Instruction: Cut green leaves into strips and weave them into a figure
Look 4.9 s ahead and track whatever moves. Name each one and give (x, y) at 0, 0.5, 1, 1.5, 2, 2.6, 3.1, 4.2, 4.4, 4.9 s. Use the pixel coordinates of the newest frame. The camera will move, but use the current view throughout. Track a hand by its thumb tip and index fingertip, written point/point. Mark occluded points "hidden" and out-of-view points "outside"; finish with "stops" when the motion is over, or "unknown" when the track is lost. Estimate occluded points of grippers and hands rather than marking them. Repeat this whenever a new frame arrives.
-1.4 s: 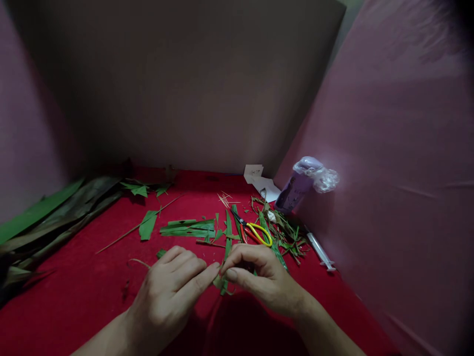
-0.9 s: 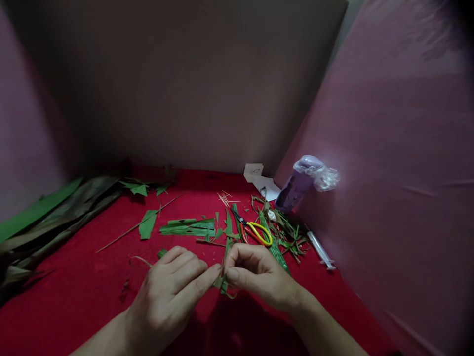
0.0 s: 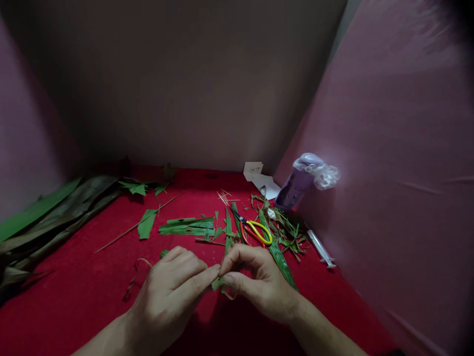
woven green leaf figure: (218, 283) (217, 280) (216, 275) (219, 272) (218, 270) (218, 264) (214, 263) stops
left hand: (211, 283)/(226, 276) (211, 281)/(230, 273) (212, 282)/(225, 278) (212, 281)/(226, 282) (210, 279)/(222, 280) (209, 273)/(216, 276) (207, 273)/(223, 270) (208, 276)/(218, 282) (210, 277)/(217, 285) (205, 272)/(215, 275)
right hand: (220, 280)/(222, 279) (221, 277)/(222, 283) (227, 273)/(224, 280) (223, 272)/(226, 279) (224, 271)/(226, 278) (223, 266)/(225, 272) (225, 265)/(222, 261) (221, 265)/(223, 270) (220, 268)/(223, 274) (222, 265)/(218, 267)

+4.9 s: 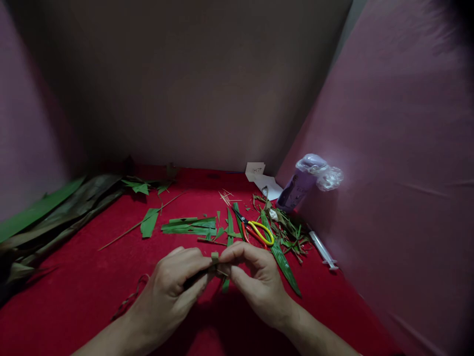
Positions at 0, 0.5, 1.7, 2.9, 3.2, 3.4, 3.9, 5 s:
woven green leaf figure: (215, 265) (216, 259) (222, 268) (217, 271) (221, 272) (221, 272) (219, 272) (215, 271)
left hand: (208, 271)/(217, 275) (206, 268)/(210, 259) (210, 276)/(219, 284) (214, 277)/(221, 288) (216, 278)/(221, 292) (215, 278)/(220, 293) (216, 278)/(223, 291) (208, 276)/(217, 287)
right hand: (224, 265)/(221, 267) (215, 270)/(227, 265) (234, 270)/(232, 265) (240, 260)/(242, 262) (229, 269)/(231, 271) (231, 265)/(234, 266) (225, 266)/(230, 268) (225, 270)/(225, 278)

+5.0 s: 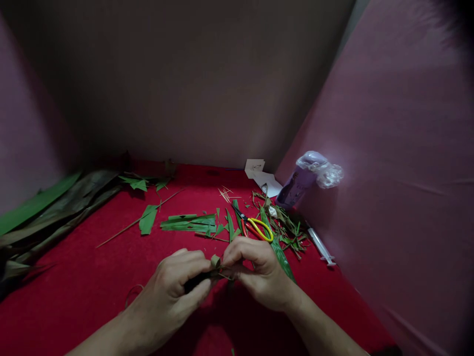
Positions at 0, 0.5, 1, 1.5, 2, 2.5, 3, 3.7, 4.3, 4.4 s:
woven green leaf figure: (216, 268) (216, 269) (217, 271) (216, 267) (216, 262) (219, 262) (217, 257) (216, 255) (218, 257) (220, 259)
left hand: (208, 274)/(217, 284) (211, 274)/(217, 288) (208, 275)/(209, 289) (210, 270)/(215, 276) (210, 269)/(216, 269) (208, 271)/(213, 270) (206, 266)/(213, 265) (204, 265)/(212, 259) (206, 270)/(216, 261) (207, 269)/(218, 263)
right hand: (226, 268)/(226, 276) (225, 267)/(225, 270) (226, 275)/(214, 263) (229, 281)/(215, 279) (230, 276)/(224, 275) (236, 270)/(232, 278) (232, 263)/(232, 268) (225, 264)/(229, 262) (226, 268)/(235, 260) (225, 274)/(233, 257)

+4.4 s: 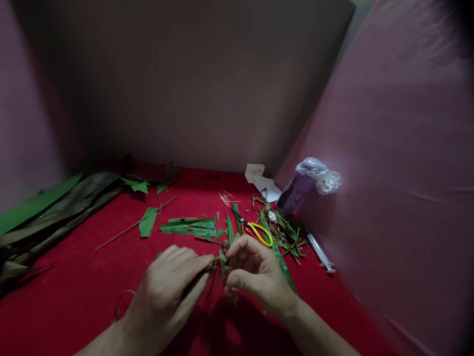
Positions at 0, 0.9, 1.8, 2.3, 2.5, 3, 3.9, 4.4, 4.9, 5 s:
woven green leaf figure: (220, 262) (223, 274) (218, 275) (221, 284) (222, 285) (223, 282) (223, 287) (224, 288) (218, 282) (221, 282)
left hand: (208, 272)/(218, 266) (201, 280)/(224, 273) (204, 283)/(215, 275) (204, 286)/(219, 281) (206, 285)/(223, 281) (203, 286)/(217, 275) (211, 285)/(222, 281) (210, 290)/(227, 286) (207, 287)/(219, 283) (208, 287)/(219, 283)
right hand: (225, 278)/(233, 261) (239, 271)/(231, 261) (237, 270)/(225, 270) (237, 272)/(229, 279) (229, 284)/(231, 284) (235, 282)/(246, 288) (231, 282)/(232, 285) (228, 288)/(234, 287) (228, 280)/(226, 285) (227, 281)/(229, 286)

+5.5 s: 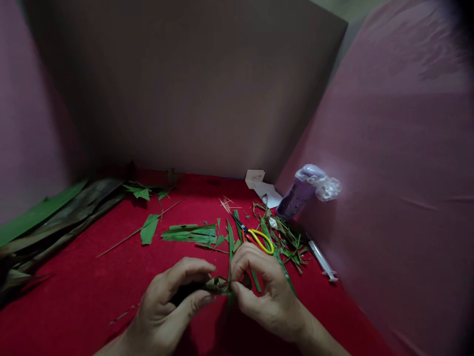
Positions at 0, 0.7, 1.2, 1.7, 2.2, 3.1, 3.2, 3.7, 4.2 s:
woven green leaf figure: (217, 286) (215, 275) (217, 276) (218, 276) (221, 281) (216, 273) stops
left hand: (208, 290)/(215, 273) (215, 280)/(219, 278) (215, 281)/(218, 268) (218, 280)/(221, 270) (223, 288)/(228, 281) (213, 275)/(216, 263) (214, 275)/(215, 261) (214, 276)/(218, 272) (216, 274)/(220, 267)
right hand: (239, 285)/(238, 290) (225, 277)/(225, 286) (232, 282)/(233, 293) (225, 272)/(230, 284) (227, 282)/(231, 285) (224, 280)/(227, 286) (225, 281)/(228, 286) (225, 280)/(227, 285) (223, 273)/(225, 286)

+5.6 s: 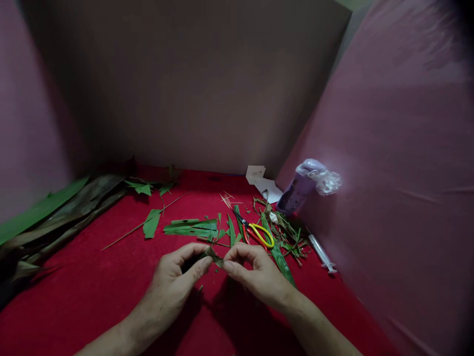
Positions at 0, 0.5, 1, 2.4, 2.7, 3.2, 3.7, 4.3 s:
woven green leaf figure: (214, 257) (216, 261) (218, 264) (210, 268) (215, 267) (214, 258) (210, 252) (211, 253)
left hand: (211, 259)/(214, 257) (212, 264)/(217, 260) (214, 269)/(222, 266) (222, 274)/(213, 281) (217, 263)/(222, 269) (219, 266)/(219, 270) (206, 260)/(210, 261) (201, 259)/(205, 256)
right hand: (224, 263)/(228, 272) (227, 271)/(228, 279) (224, 268)/(230, 270) (216, 263)/(213, 252) (214, 247)/(218, 250) (210, 251)/(214, 251) (252, 220)/(229, 240) (222, 249)/(223, 267)

